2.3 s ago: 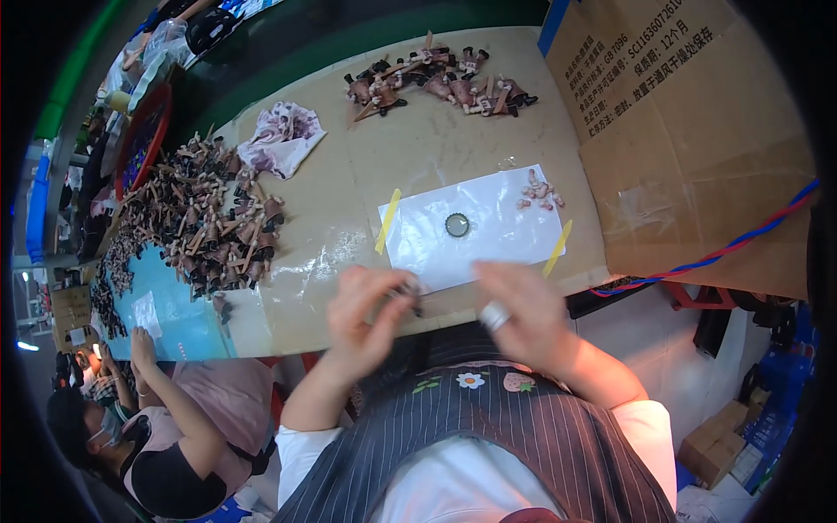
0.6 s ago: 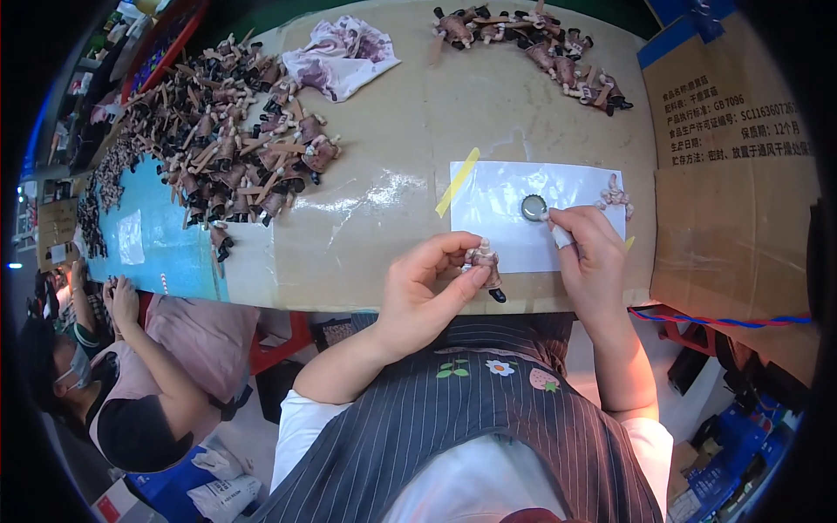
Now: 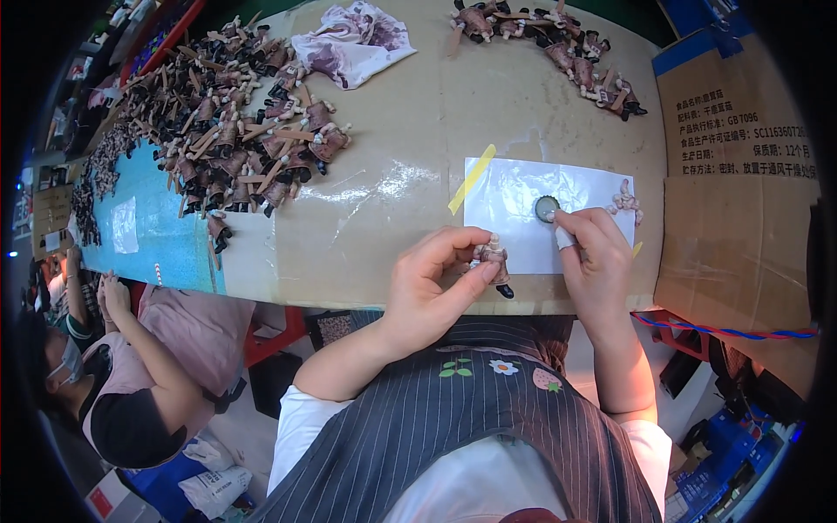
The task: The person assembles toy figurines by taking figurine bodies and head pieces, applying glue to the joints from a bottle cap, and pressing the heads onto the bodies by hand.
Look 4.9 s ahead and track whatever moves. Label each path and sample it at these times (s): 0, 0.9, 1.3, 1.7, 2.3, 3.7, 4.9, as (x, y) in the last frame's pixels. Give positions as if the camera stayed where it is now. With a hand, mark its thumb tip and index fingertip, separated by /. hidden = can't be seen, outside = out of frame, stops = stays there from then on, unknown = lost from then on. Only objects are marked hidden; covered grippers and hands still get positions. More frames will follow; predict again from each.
brown figurine body with sword: (494, 264) (518, 279) (531, 296) (539, 312) (523, 329) (521, 311) (337, 157)
small figurine head: (552, 216) (538, 275) (550, 292) (553, 311) (536, 329) (538, 310) hidden
left hand: (489, 271)/(491, 241) (506, 288)/(517, 262) (521, 300)/(536, 276) (532, 317)/(547, 294) (516, 329)/(525, 313) (515, 320)/(515, 290) (349, 164)/(348, 131)
right hand: (570, 242)/(562, 218) (552, 293)/(549, 271) (558, 314)/(557, 288) (563, 330)/(565, 303) (548, 345)/(548, 324) (541, 324)/(546, 303) (624, 241)/(621, 203)

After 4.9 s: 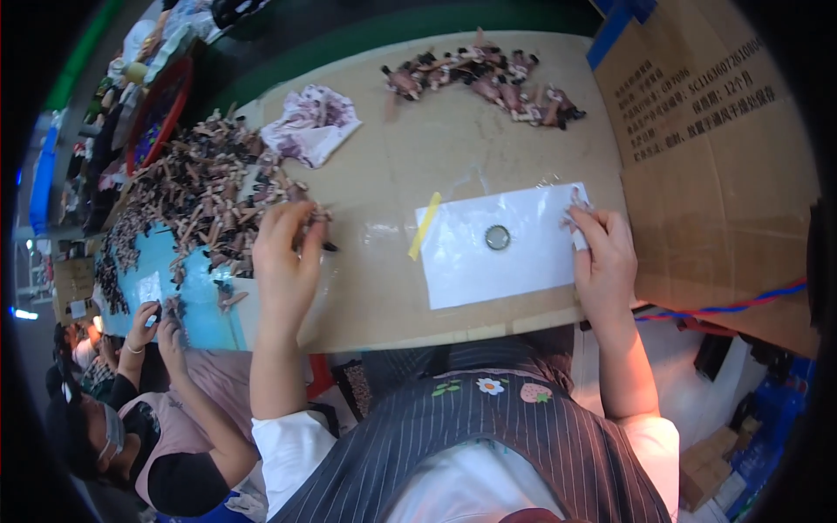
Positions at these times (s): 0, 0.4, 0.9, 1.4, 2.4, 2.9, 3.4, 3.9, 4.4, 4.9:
brown figurine body with sword: (314, 229) (332, 230) stops
brown figurine body with sword: hidden hidden (425, 108) (405, 303) (454, 296) (476, 299) (474, 305) (485, 312) (486, 335) (512, 345)
small figurine head: hidden (580, 241) (560, 260) (555, 262) (516, 239) (512, 286) (486, 301) (498, 309) (496, 333) (522, 340)
left hand: (327, 231)/(321, 205) (403, 93)/(408, 58) (422, 109)/(416, 92) (396, 276)/(409, 265) (454, 304)/(446, 283) (476, 311)/(463, 276) (469, 318)/(472, 292) (478, 323)/(485, 299) (482, 341)/(484, 318) (504, 355)/(508, 333)
right hand: (590, 246)/(577, 211) (585, 252)/(585, 243) (565, 268)/(560, 257) (578, 276)/(561, 254) (543, 262)/(524, 239) (527, 299)/(517, 282) (505, 308)/(496, 295) (527, 326)/(508, 302) (518, 349)/(501, 326) (532, 355)/(521, 337)

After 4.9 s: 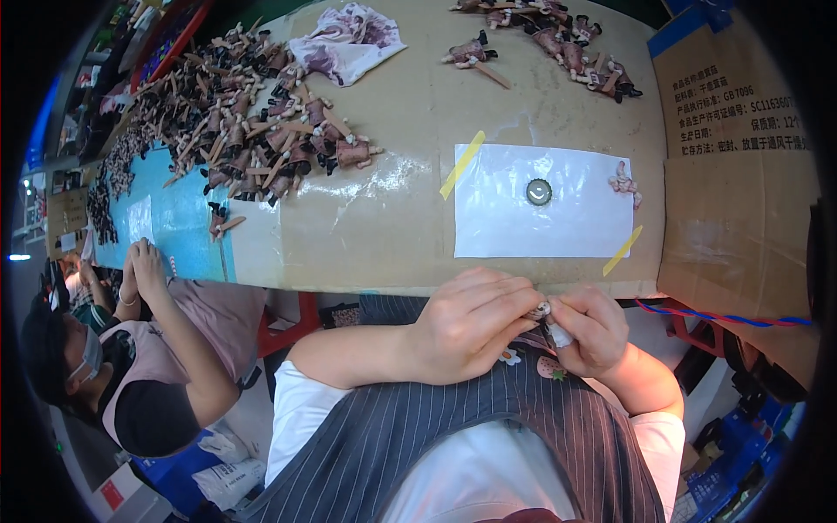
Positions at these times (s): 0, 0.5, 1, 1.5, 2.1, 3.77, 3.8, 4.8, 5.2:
brown figurine body with sword: (538, 311) (522, 295) (496, 287) (525, 316) (509, 252) hidden hidden (373, 108) (373, 108)
brown figurine body with sword: (468, 52) (468, 52) (468, 52) (468, 52) (468, 52) (447, 48) (455, 57) (471, 247) (486, 247)
small figurine head: (545, 307) (534, 293) (511, 288) (535, 310) (530, 243) hidden hidden (365, 94) (365, 94)
small figurine head: hidden hidden hidden hidden hidden (604, 237) (604, 238) (550, 198) (557, 203)
left hand: (525, 321)/(538, 298) (514, 306)/(522, 281) (496, 296)/(503, 274) (512, 313)/(529, 300) (511, 260)/(505, 217) (467, 71)/(446, 46) (466, 76)/(450, 49) (468, 257)/(465, 227) (474, 259)/(476, 230)
right hand: (550, 325)/(548, 304) (543, 314)/(539, 288) (527, 310)/(523, 285) (540, 321)/(545, 306) (643, 217)/(652, 193) (607, 258)/(610, 235) (605, 258)/(608, 235) (571, 225)/(559, 202) (577, 232)/(566, 207)

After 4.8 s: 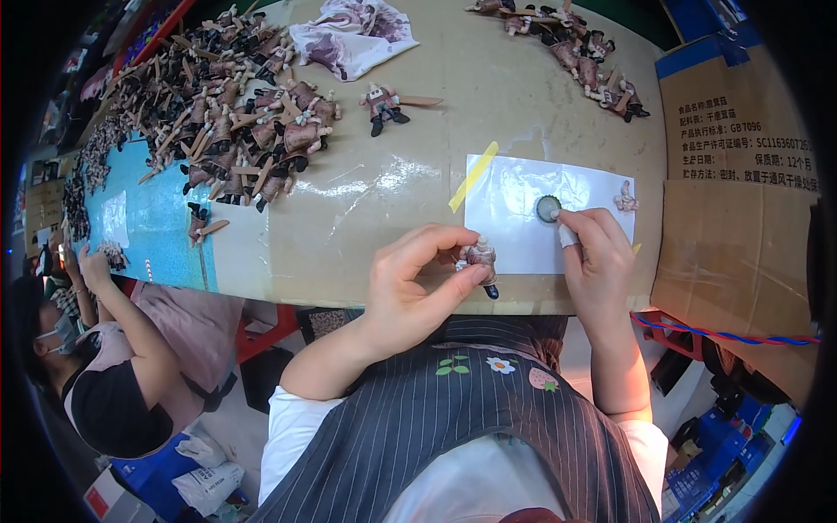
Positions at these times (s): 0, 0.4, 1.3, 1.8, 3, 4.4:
brown figurine body with sword: (481, 263) (497, 263) (537, 300) (540, 322) (544, 336) (299, 165)
small figurine head: (556, 213) (567, 221) (550, 296) (544, 321) (548, 328) hidden
left hand: (477, 273)/(475, 241) (484, 275)/(487, 245) (514, 306)/(532, 281) (519, 322)/(538, 301) (522, 342)/(538, 319) (284, 166)/(274, 145)
right hand: (574, 241)/(566, 218) (583, 250)/(577, 225) (563, 311)/(561, 293) (562, 348)/(558, 317) (558, 364)/(558, 328) (629, 237)/(640, 212)

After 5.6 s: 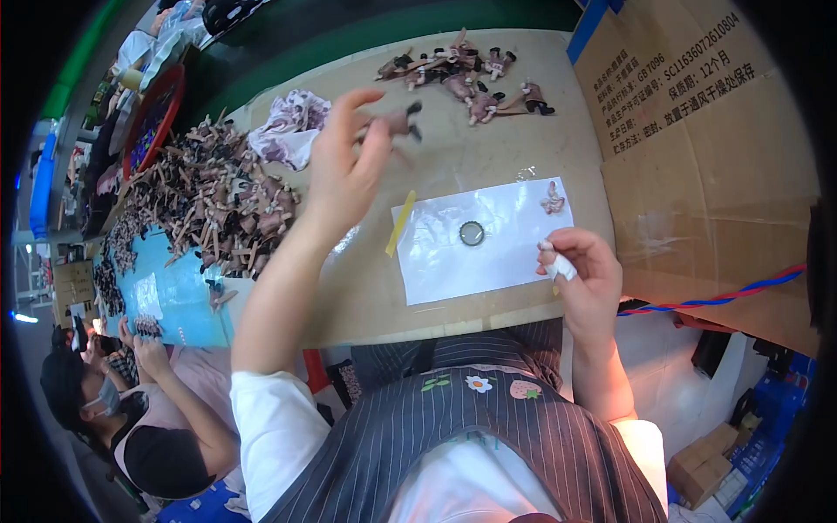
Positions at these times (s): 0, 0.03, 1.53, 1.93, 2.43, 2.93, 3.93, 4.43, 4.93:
brown figurine body with sword: (392, 124) (384, 140) (436, 302) (437, 296) (453, 298) (463, 307) (473, 363) (473, 357) (467, 344)
small figurine head: (544, 246) (542, 250) (484, 233) (484, 235) (475, 283) (472, 299) (481, 358) (481, 353) (475, 341)
left hand: (389, 125)/(398, 114) (371, 135)/(382, 126) (432, 297)/(449, 273) (430, 299)/(433, 272) (442, 308)/(445, 278) (455, 316)/(457, 292) (456, 371)/(466, 343) (459, 365)/(469, 337) (461, 344)/(464, 325)
right hand: (546, 262)/(548, 241) (545, 266)/(548, 246) (515, 253)/(494, 232) (511, 254)/(493, 234) (493, 293)/(481, 276) (492, 307)/(479, 295) (496, 367)/(487, 354) (495, 362)/(487, 350) (496, 351)/(483, 335)

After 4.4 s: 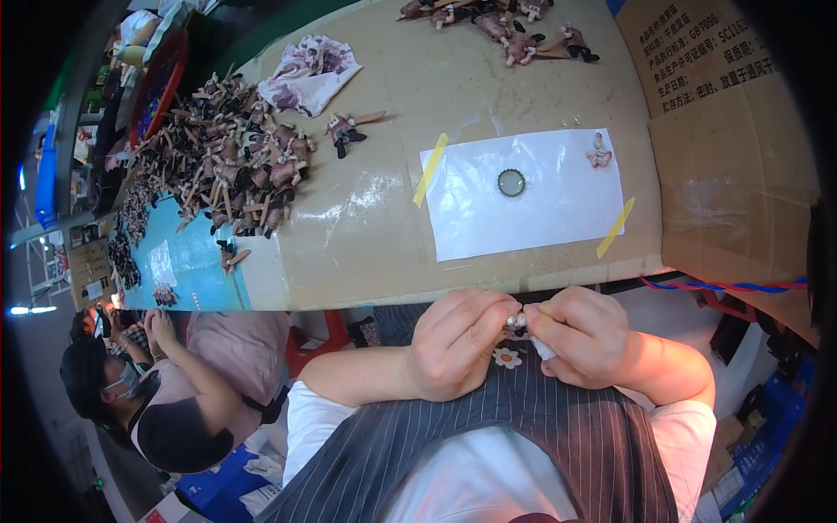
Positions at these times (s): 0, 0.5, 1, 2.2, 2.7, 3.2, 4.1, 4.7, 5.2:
brown figurine body with sword: (511, 323) (506, 308) (506, 280) hidden hidden hidden hidden hidden hidden
brown figurine body with sword: (521, 47) (521, 47) (521, 47) (527, 47) (373, 136) (368, 211) (456, 243) stops
small figurine head: (521, 319) (515, 305) (513, 289) hidden hidden hidden hidden hidden hidden
small figurine head: hidden hidden hidden hidden hidden (620, 170) (542, 200) (531, 192) (529, 187)
left hand: (495, 331)/(509, 301) (498, 307)/(504, 286) (488, 289)/(495, 281) (525, 63)/(512, 46) (361, 151)/(371, 136) (364, 239)/(343, 204) (455, 254)/(449, 225) (451, 252)/(445, 228) (455, 264)/(451, 232)
right hand: (535, 330)/(529, 317) (536, 317)/(525, 299) (536, 309)/(521, 280) (613, 192)/(606, 163) (616, 186)/(607, 157) (623, 177)/(623, 161) (560, 217)/(553, 204) (554, 210)/(544, 194) (551, 206)/(540, 190)

